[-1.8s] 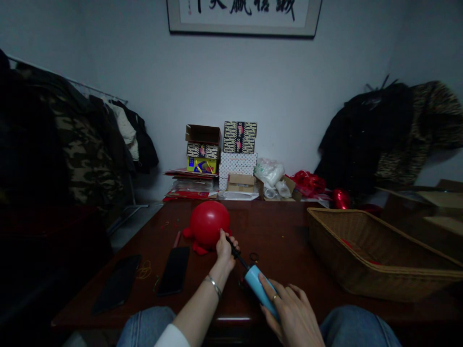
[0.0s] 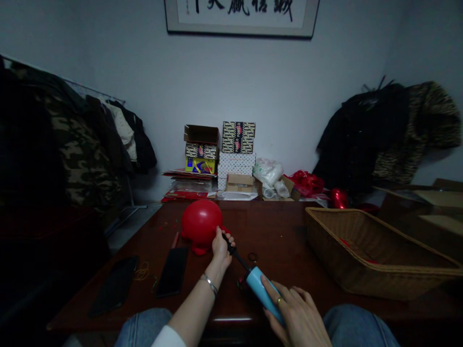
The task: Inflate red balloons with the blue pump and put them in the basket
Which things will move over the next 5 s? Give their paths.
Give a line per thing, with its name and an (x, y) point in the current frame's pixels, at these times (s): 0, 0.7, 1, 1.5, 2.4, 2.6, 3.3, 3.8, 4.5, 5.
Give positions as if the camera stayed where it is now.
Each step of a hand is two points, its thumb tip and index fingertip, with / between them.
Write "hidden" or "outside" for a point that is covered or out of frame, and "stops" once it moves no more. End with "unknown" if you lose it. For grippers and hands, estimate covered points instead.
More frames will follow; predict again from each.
red balloon: (202, 222) (208, 223) (212, 225) (207, 224) (212, 224) (210, 225) (205, 223) (205, 224) (211, 224) (204, 221)
blue hand pump: (261, 288) (255, 278) (249, 269) (253, 278) (254, 273) (251, 269) (261, 288) (266, 295) (249, 269) (255, 281)
left hand: (219, 225)/(224, 233) (224, 226)/(230, 235) (226, 227)/(231, 236) (223, 227)/(229, 235) (228, 230)/(234, 238) (228, 229)/(233, 238) (222, 227)/(226, 235) (220, 227)/(224, 235) (227, 229)/(231, 237) (220, 224)/(224, 233)
right hand: (272, 308)/(261, 277) (267, 294)/(255, 267) (258, 283)/(249, 258) (264, 298)/(255, 270) (265, 289)/(255, 264) (261, 286)/(253, 261) (273, 310)/(262, 278) (279, 316)/(266, 284) (257, 284)/(249, 260) (266, 300)/(256, 271)

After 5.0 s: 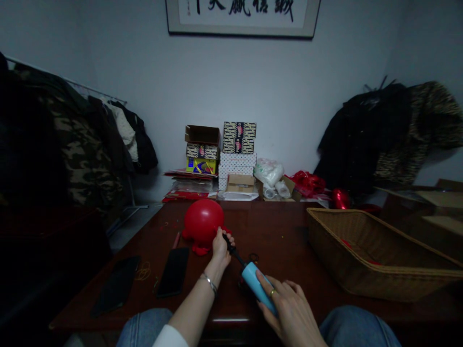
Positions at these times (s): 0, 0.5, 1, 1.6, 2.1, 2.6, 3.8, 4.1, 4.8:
blue hand pump: (255, 281) (267, 295) (251, 272) (248, 272) (269, 295) (258, 281) (251, 272) (255, 277) (288, 258)
left hand: (221, 225)/(224, 234) (218, 225)/(222, 233) (226, 229)/(230, 237) (225, 229)/(229, 237) (220, 227)/(223, 234) (221, 227)/(225, 235) (228, 233)/(229, 239) (227, 234)/(227, 239) (224, 231)/(224, 239)
right hand: (266, 301)/(257, 271) (281, 316)/(268, 284) (262, 288)/(252, 263) (259, 290)/(250, 264) (281, 319)/(270, 286) (268, 299)/(258, 272) (259, 291)/(251, 264) (264, 297)/(255, 269) (292, 268)/(288, 251)

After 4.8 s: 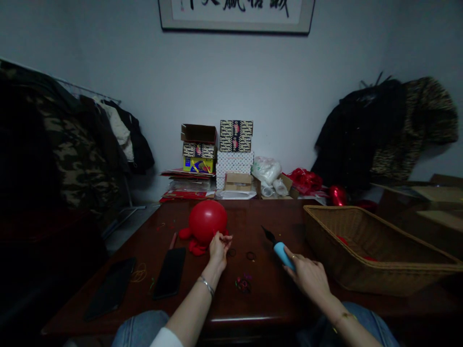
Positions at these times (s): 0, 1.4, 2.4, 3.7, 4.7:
red balloon: (208, 223) (230, 221) (239, 234) (230, 245) (222, 255)
left hand: (221, 231)/(221, 239) (230, 226)/(229, 238) (230, 233)/(238, 225) (227, 239)/(235, 229) (226, 242)/(233, 233)
right hand: (289, 266)/(285, 250) (252, 245)/(252, 218) (238, 246)/(239, 217) (231, 253)/(234, 220) (220, 267)/(239, 220)

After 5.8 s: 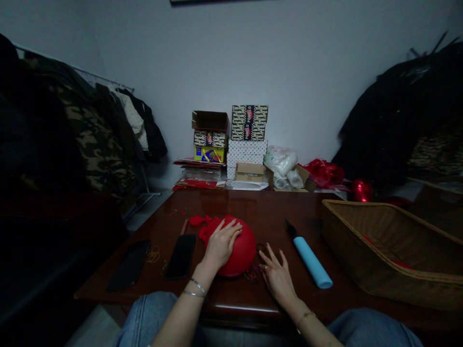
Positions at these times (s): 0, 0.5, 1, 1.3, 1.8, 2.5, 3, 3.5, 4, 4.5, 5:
small rubber band: (261, 267) (251, 236) (243, 233) (242, 233) (243, 228) (244, 231) hidden hidden hidden hidden hidden
left hand: (237, 233)/(244, 228) (238, 234)/(245, 228) (238, 235)/(245, 230) (237, 235)/(244, 231) (240, 237)/(247, 232) (237, 234)/(245, 225) (236, 232)/(243, 216) (232, 228)/(237, 214) (229, 232)/(237, 228) (227, 235)/(237, 231) (227, 237)/(238, 235)
right hand: (262, 268)/(256, 269) (256, 241)/(251, 238) (247, 236)/(242, 233) (249, 237)/(243, 237) (249, 230)/(243, 220) (246, 234)/(247, 221) (234, 235)/(232, 225) (231, 231)/(227, 229) (234, 234)/(227, 236) (232, 235)/(229, 240) (230, 239)/(228, 239)

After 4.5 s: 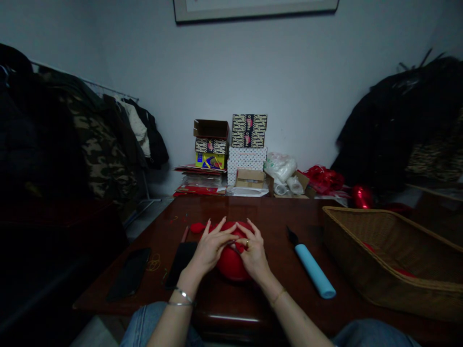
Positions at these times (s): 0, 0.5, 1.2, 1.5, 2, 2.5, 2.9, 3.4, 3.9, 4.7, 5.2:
red balloon: (235, 254) (236, 254) (240, 260) (242, 258) (241, 253) (259, 241) (260, 240) (263, 240) (252, 246) (241, 251) (235, 262)
left hand: (229, 242)/(239, 238) (229, 244)/(240, 243) (231, 242)/(241, 240) (236, 241)/(241, 233) (232, 234)/(233, 229) (239, 243)/(243, 234) (234, 243)/(238, 236) (234, 241)/(237, 236) (225, 233)/(227, 234) (223, 239)/(219, 246) (227, 229)/(226, 234)
right hand: (234, 243)/(232, 248) (232, 246)/(231, 247) (235, 247)/(236, 249) (240, 241)/(240, 246) (238, 240)/(235, 241) (245, 239)/(240, 241) (239, 239)/(236, 242) (239, 238)/(237, 241) (245, 240)/(236, 238) (244, 234)/(240, 232) (243, 241)/(234, 239)

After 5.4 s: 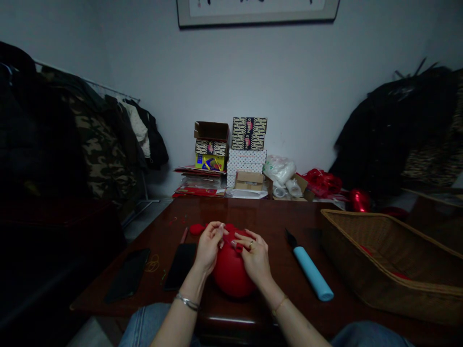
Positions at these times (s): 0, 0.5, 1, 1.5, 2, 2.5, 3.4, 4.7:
red balloon: (235, 267) (235, 267) (241, 263) (242, 272) (239, 280) (243, 274) (240, 259) (236, 259)
left hand: (224, 226)/(223, 227) (224, 235)/(233, 233) (239, 245)/(240, 238) (238, 244)/(244, 231) (233, 242)/(242, 238) (230, 237)/(235, 230) (231, 234)/(230, 226) (222, 236)/(224, 238)

